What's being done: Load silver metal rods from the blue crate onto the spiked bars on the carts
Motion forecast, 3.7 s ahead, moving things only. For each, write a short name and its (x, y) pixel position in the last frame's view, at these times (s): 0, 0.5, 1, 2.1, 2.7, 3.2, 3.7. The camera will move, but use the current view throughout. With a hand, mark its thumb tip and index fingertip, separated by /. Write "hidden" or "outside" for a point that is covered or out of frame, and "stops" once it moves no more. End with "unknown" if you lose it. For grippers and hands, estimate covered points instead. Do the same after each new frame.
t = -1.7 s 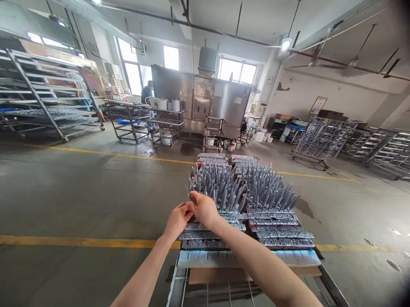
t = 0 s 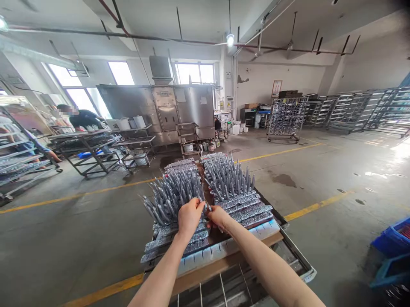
bundle of silver metal rods: (200, 203) (177, 201) (185, 202) (154, 207) (167, 211) (153, 215) (130, 212)
left hand: (203, 201)/(201, 205) (181, 199)/(184, 197) (190, 197)/(187, 202) (163, 205)/(163, 208) (171, 204)/(169, 207) (161, 211)/(159, 210) (143, 206)/(141, 211)

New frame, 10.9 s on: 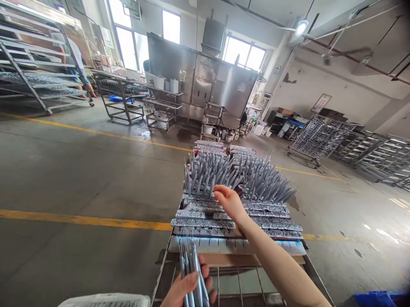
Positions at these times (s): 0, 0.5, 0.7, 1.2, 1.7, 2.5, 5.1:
bundle of silver metal rods: (193, 278) (185, 278) (185, 282) (179, 274) (170, 271) (171, 273) (159, 272)
silver metal rod: hidden (212, 185) (205, 223) hidden hidden hidden hidden
left hand: (198, 273)/(200, 260) (190, 269)/(192, 257) (189, 269)/(191, 257) (180, 272)/(186, 253) (172, 267)/(180, 251) (175, 275)/(181, 253) (160, 275)/(173, 259)
right hand: (214, 195)/(212, 191) (216, 175)/(218, 180) (203, 209)/(208, 211) (204, 208)/(203, 206) (210, 175)/(212, 178) (203, 189)/(204, 184) (181, 181)/(183, 181)

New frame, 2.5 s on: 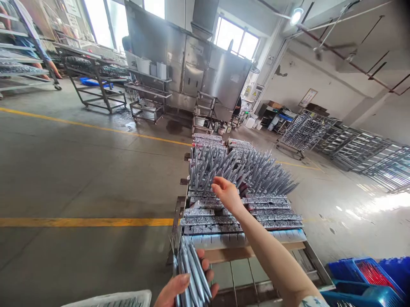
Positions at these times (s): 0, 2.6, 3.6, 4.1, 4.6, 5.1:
bundle of silver metal rods: (191, 275) (177, 275) outside hidden hidden hidden
left hand: (194, 276)/(198, 254) (180, 278)/(189, 259) outside unknown
right hand: (213, 186)/(212, 181) (195, 179)/(195, 179) outside unknown

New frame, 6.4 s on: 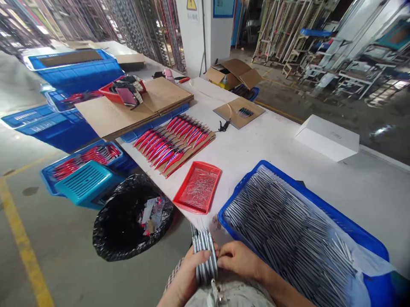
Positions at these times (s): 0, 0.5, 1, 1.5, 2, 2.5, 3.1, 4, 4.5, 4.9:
bundle of silver metal rods: (204, 254) (183, 221) (180, 207) (190, 201) (187, 203) stops
left hand: (209, 253)/(212, 243) (189, 219)/(193, 216) (187, 204)/(188, 205) (197, 199)/(197, 201) (194, 201)/(193, 205) stops
right hand: (221, 261)/(220, 265) (190, 201)/(192, 205) (197, 182)/(199, 185) (201, 185)/(199, 188) (196, 186)/(195, 190) (202, 176)/(204, 182) (199, 180)/(201, 185) (200, 182)/(199, 186) (192, 190)/(192, 193) (204, 176)/(203, 179)

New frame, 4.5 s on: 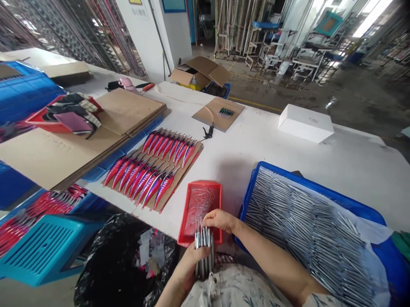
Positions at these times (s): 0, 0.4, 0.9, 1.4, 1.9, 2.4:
right hand: (203, 228)/(203, 231) (210, 204)/(209, 208) (203, 221)/(206, 225) (202, 217)/(206, 222) (202, 210)/(204, 215) (202, 225)/(201, 227)

